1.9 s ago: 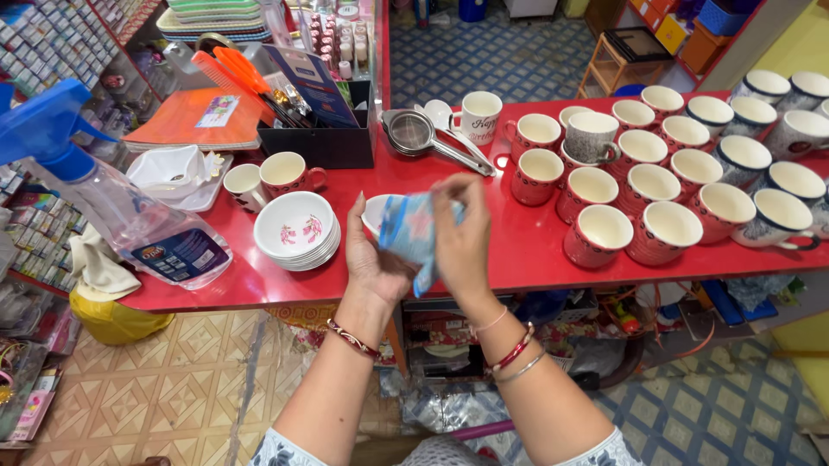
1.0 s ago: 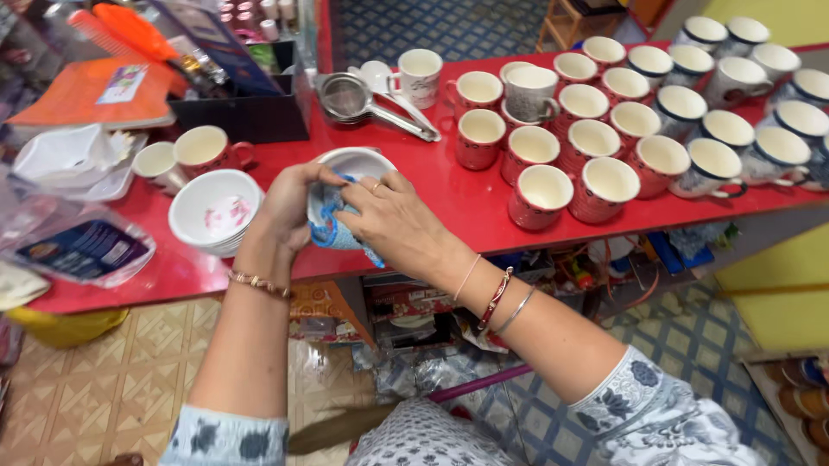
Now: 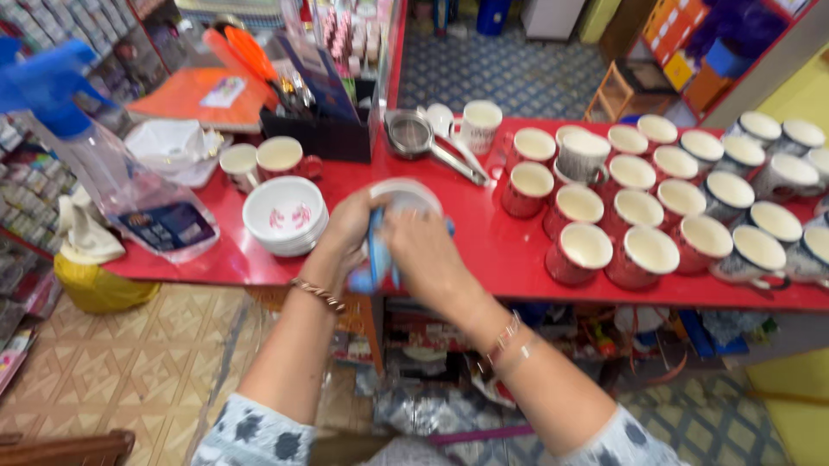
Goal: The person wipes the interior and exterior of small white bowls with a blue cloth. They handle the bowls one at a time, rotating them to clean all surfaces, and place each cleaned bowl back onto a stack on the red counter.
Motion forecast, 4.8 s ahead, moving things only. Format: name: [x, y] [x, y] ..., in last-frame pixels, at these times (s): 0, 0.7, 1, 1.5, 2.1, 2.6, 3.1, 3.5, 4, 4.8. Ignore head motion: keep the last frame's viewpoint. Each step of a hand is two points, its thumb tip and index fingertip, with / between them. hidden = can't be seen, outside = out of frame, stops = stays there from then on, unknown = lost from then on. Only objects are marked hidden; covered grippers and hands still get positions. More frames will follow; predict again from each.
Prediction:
blue cloth: [376, 256] [436, 161] [353, 164] [397, 159] [382, 170] [398, 187] [363, 238] [373, 221] [384, 284] [457, 288]
small white bowl with pink flowers: [404, 212] [378, 206] [365, 212] [412, 201] [401, 210] [386, 217] [389, 220] [385, 233] [403, 221] [449, 213]
left hand: [395, 187]/[408, 191] [336, 193]/[353, 183] [352, 191]/[365, 189] [370, 190]/[386, 182] [391, 197]/[411, 197] [365, 188]/[376, 178] [348, 192]/[371, 176] [369, 196]/[381, 178] [361, 200]/[384, 181] [416, 209]/[414, 189]
right hand: [397, 249]/[383, 236] [414, 183]/[427, 166] [356, 191]/[361, 167] [402, 134]/[390, 157] [393, 159]/[386, 161] [401, 180]/[401, 178] [362, 230]/[361, 210] [379, 222]/[377, 209] [377, 238]/[365, 212] [459, 245]/[455, 244]

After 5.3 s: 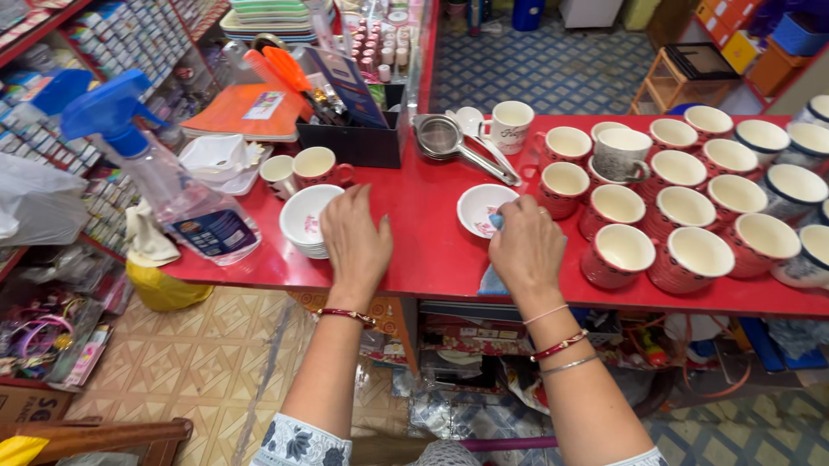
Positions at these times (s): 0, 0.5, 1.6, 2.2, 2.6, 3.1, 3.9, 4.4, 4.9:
blue cloth: [494, 265] [422, 254] [420, 230] [418, 233] [410, 251] [417, 222] [424, 227] [376, 252] [407, 213]
small white bowl with pink flowers: [311, 215] [321, 217] hidden hidden hidden [406, 201] [396, 198] [402, 209] [397, 222]
left hand: [384, 216]/[364, 185] [347, 239]/[341, 231] [401, 185]/[409, 201] [405, 180]/[408, 199] [394, 174]/[405, 192] [373, 172]/[409, 186] [346, 175]/[404, 174] [369, 185]/[403, 191] [371, 190]/[399, 187]
right hand: [502, 231]/[503, 216] [434, 228]/[446, 213] [431, 188]/[435, 199] [429, 168]/[429, 192] [413, 165]/[420, 182] [425, 156]/[421, 172] [453, 198]/[454, 191] [388, 241]/[382, 223] [416, 229]/[408, 218]

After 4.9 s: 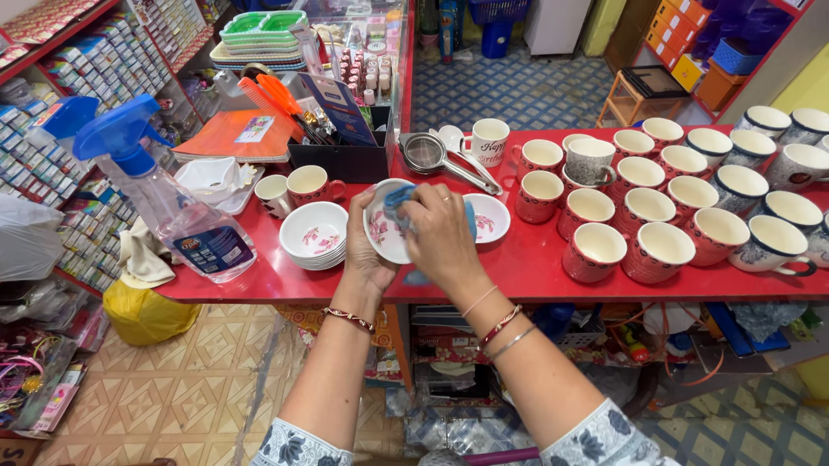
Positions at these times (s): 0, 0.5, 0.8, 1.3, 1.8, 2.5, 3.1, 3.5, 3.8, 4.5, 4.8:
blue cloth: [403, 211] [384, 242] [473, 202] [404, 210] [401, 236] [430, 207] [455, 250] [522, 247] [521, 252] [524, 255] [478, 234]
small white bowl with pink flowers: [392, 221] [387, 192] [423, 195] [411, 222] [415, 227] [422, 235] [464, 183] [495, 193] [494, 202] [479, 215] [479, 215]
left hand: [369, 192]/[394, 189] [349, 162]/[385, 173] [389, 184]/[412, 187] [398, 198]/[416, 189] [420, 236]/[425, 225] [413, 210]/[434, 214] [436, 197]/[453, 186] [487, 223]/[495, 213] [486, 231]/[492, 225] [456, 230]/[460, 208] [366, 233]/[353, 205]
right hand: [412, 225]/[404, 215] [381, 228]/[380, 199] [472, 156]/[462, 164] [412, 206]/[415, 183] [412, 196]/[409, 198] [437, 162]/[428, 181] [463, 209]/[445, 203] [544, 223]/[529, 231] [546, 228]/[529, 237] [549, 230]/[530, 238] [500, 221]/[494, 215]

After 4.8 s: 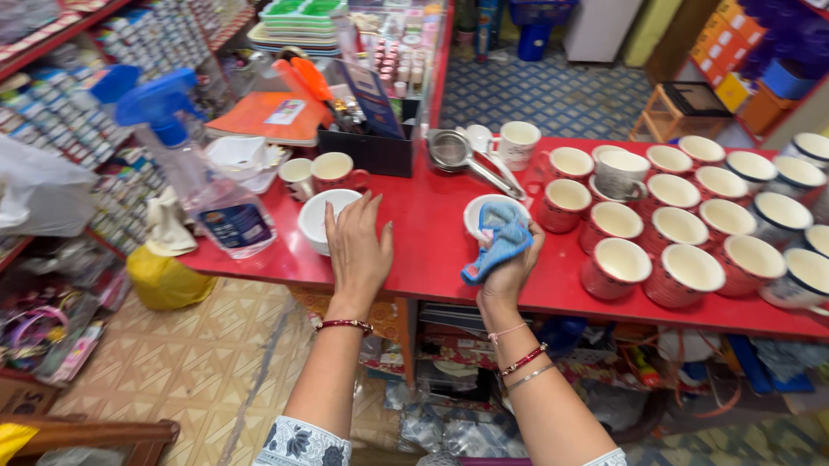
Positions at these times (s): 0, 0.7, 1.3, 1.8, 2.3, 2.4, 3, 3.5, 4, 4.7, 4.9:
blue cloth: [500, 238] [436, 235] [422, 209] [433, 210] [445, 213] [468, 199] [438, 209] [427, 199] [429, 209] [408, 203] [395, 226]
small white bowl with pink flowers: [328, 216] [334, 213] [424, 201] [436, 210] [449, 220] [452, 223] hidden hidden [412, 209] [415, 221] [417, 218]
left hand: [387, 225]/[377, 195] [345, 225]/[350, 224] [415, 205]/[426, 196] [438, 210]/[446, 207] [438, 213]/[441, 218] [438, 208]/[446, 210] [433, 204]/[432, 219] [423, 198]/[425, 214] [387, 188]/[434, 191] [394, 195]/[436, 187] [385, 199]/[430, 197]
right hand: [525, 227]/[519, 220] [453, 218]/[455, 217] [434, 203]/[438, 183] [441, 213]/[442, 188] [454, 186]/[455, 191] [473, 167]/[466, 181] [445, 180]/[450, 192] [433, 177]/[438, 185] [442, 199]/[448, 204] [404, 224]/[407, 201] [402, 252]/[398, 240]

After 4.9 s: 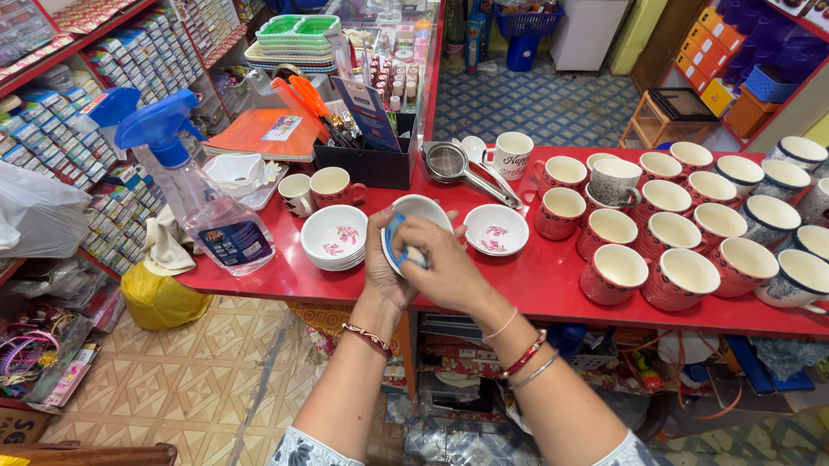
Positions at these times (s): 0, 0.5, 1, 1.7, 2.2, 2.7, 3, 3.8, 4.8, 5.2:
blue cloth: [398, 239] [412, 227] [395, 270] [432, 238] [441, 233] [444, 228] [436, 232] [487, 243] [538, 266] [539, 266]
small white bowl with pink flowers: [417, 230] [408, 237] [395, 224] [418, 232] [418, 237] [421, 237] [430, 232] [459, 215] [501, 226] [502, 226]
left hand: [388, 212]/[430, 209] [394, 209]/[414, 207] [363, 200]/[412, 206] [397, 190]/[409, 227] [385, 186]/[401, 220] [383, 185]/[404, 218] [419, 194]/[421, 219] [419, 209]/[439, 209] [503, 249]/[515, 239] [511, 253]/[515, 240]
right hand: [405, 265]/[401, 253] [420, 243]/[418, 237] [389, 269]/[393, 248] [428, 201]/[437, 223] [443, 186]/[444, 223] [450, 184]/[443, 216] [440, 194]/[442, 221] [506, 223]/[492, 223] [571, 248]/[551, 261] [570, 248]/[550, 258]

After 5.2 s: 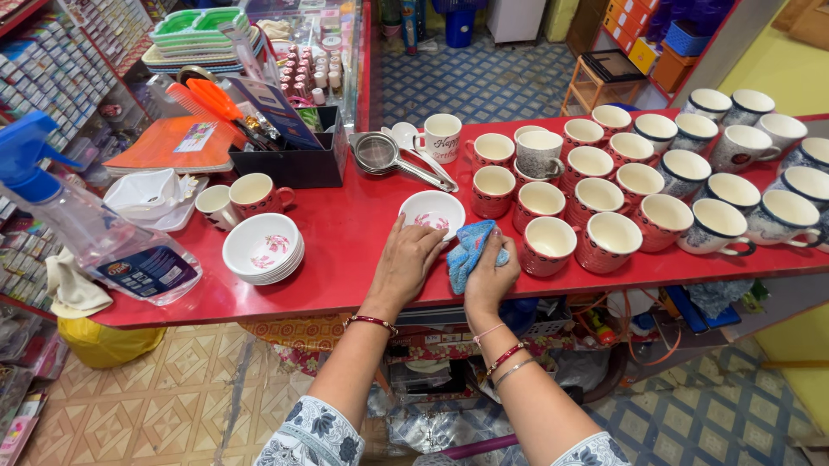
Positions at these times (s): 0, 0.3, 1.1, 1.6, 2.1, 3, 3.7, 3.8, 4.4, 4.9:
blue cloth: [471, 252] [468, 250] [322, 262] [348, 257] [358, 248] [360, 243] [355, 247] [360, 241] [372, 234] [368, 234]
small white bowl with pink flowers: [262, 245] [262, 245] [261, 244] [253, 228] [264, 200] [354, 245] [360, 244] [361, 244] [357, 226] [352, 226]
left hand: [441, 243]/[444, 230] [395, 236]/[394, 221] [272, 258]/[277, 260] [255, 242]/[256, 214] [269, 227]/[259, 217] [305, 211]/[338, 248] [333, 210]/[345, 235] [326, 204]/[341, 237] [289, 196]/[330, 217] [280, 211]/[320, 214]
right hand: [498, 231]/[481, 243] [494, 230]/[480, 241] [330, 232]/[326, 241] [361, 229]/[356, 239] [380, 221]/[371, 229] [361, 207]/[361, 213] [352, 208]/[367, 226] [355, 198]/[365, 219] [376, 182]/[368, 201] [379, 187]/[372, 209]

